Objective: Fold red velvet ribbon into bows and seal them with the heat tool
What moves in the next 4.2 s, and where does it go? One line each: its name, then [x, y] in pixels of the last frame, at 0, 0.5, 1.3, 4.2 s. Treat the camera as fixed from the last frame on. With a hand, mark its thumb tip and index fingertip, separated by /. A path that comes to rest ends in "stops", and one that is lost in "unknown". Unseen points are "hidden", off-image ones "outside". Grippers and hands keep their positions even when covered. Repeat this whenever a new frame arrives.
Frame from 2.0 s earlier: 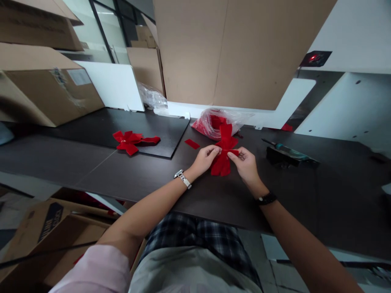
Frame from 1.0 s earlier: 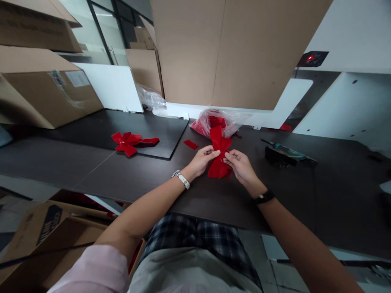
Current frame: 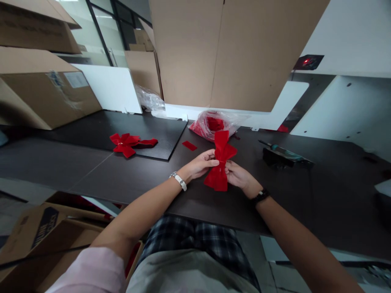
red velvet bow: [221, 162] [223, 170] [231, 163] [198, 139]
left hand: [220, 163]/[221, 156] [219, 174]/[223, 169] [222, 164]/[219, 173] [193, 139]/[191, 140]
right hand: [223, 164]/[224, 166] [220, 176]/[223, 173] [221, 163]/[222, 161] [267, 147]/[279, 148]

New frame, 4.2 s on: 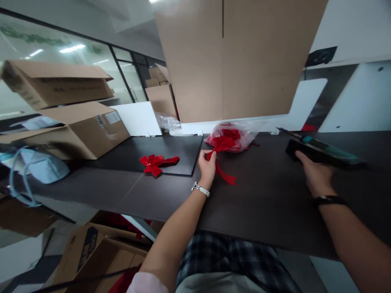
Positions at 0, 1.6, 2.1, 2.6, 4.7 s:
red velvet bow: [219, 151] [216, 148] [216, 147] [217, 147] [241, 153]
teal and black heat tool: [321, 152] [275, 164] hidden hidden [342, 155]
left hand: [214, 152]/[212, 153] [210, 150]/[208, 152] [211, 150]/[210, 152] [211, 150]/[209, 152] [236, 165]/[235, 167]
right hand: [296, 151]/[310, 150] [252, 168]/[255, 152] unknown

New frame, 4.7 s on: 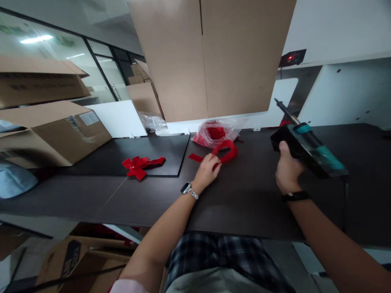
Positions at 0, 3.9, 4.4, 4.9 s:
red velvet bow: [138, 167] [209, 188] stops
short red velvet strip: [195, 157] [195, 157] [195, 158] [201, 163]
teal and black heat tool: [309, 148] [289, 152] [288, 153] [284, 154]
left hand: [219, 164]/[219, 165] [205, 181]/[206, 179] [196, 166]/[199, 163] [195, 166]/[195, 166]
right hand: [283, 142]/[291, 142] [268, 154]/[287, 156] [268, 154]/[284, 154] [274, 157]/[299, 157]

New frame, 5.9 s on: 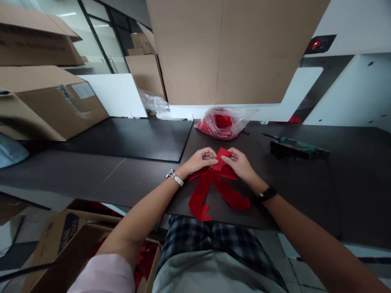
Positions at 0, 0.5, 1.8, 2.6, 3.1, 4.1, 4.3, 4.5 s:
red velvet bow: [213, 177] [213, 177] [213, 177] [216, 174] [216, 171] stops
left hand: [220, 162]/[214, 158] [224, 161]/[218, 160] [222, 162]/[217, 162] [217, 171]/[216, 164] [218, 169]/[217, 163] [221, 173]/[220, 165] [219, 174]/[220, 165] [218, 173]/[220, 163]
right hand: [220, 157]/[225, 157] [220, 156]/[223, 155] [221, 154]/[224, 155] [218, 164]/[221, 163] [223, 158]/[223, 159] [218, 168]/[223, 168] [217, 166]/[222, 167] [217, 164]/[220, 164]

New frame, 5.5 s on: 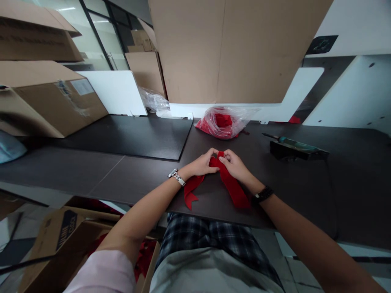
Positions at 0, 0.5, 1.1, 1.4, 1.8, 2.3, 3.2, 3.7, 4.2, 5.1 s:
red velvet bow: [218, 168] [219, 166] [219, 164] [212, 164] [209, 164] [214, 166] [207, 151] [207, 151] [202, 146] [193, 137]
left hand: [218, 169]/[219, 157] [219, 167]/[221, 158] [217, 163]/[216, 161] [214, 157]/[214, 160] [216, 158]/[213, 160] [218, 164]/[215, 165] [204, 148]/[201, 149] [204, 148]/[200, 149] [199, 145]/[195, 147] [189, 139]/[186, 143]
right hand: [219, 157]/[223, 158] [221, 157]/[226, 153] [222, 157]/[221, 161] [214, 174]/[215, 164] [215, 163]/[216, 164] [218, 164]/[222, 165] [279, 153]/[296, 156] [275, 149]/[294, 148] unknown

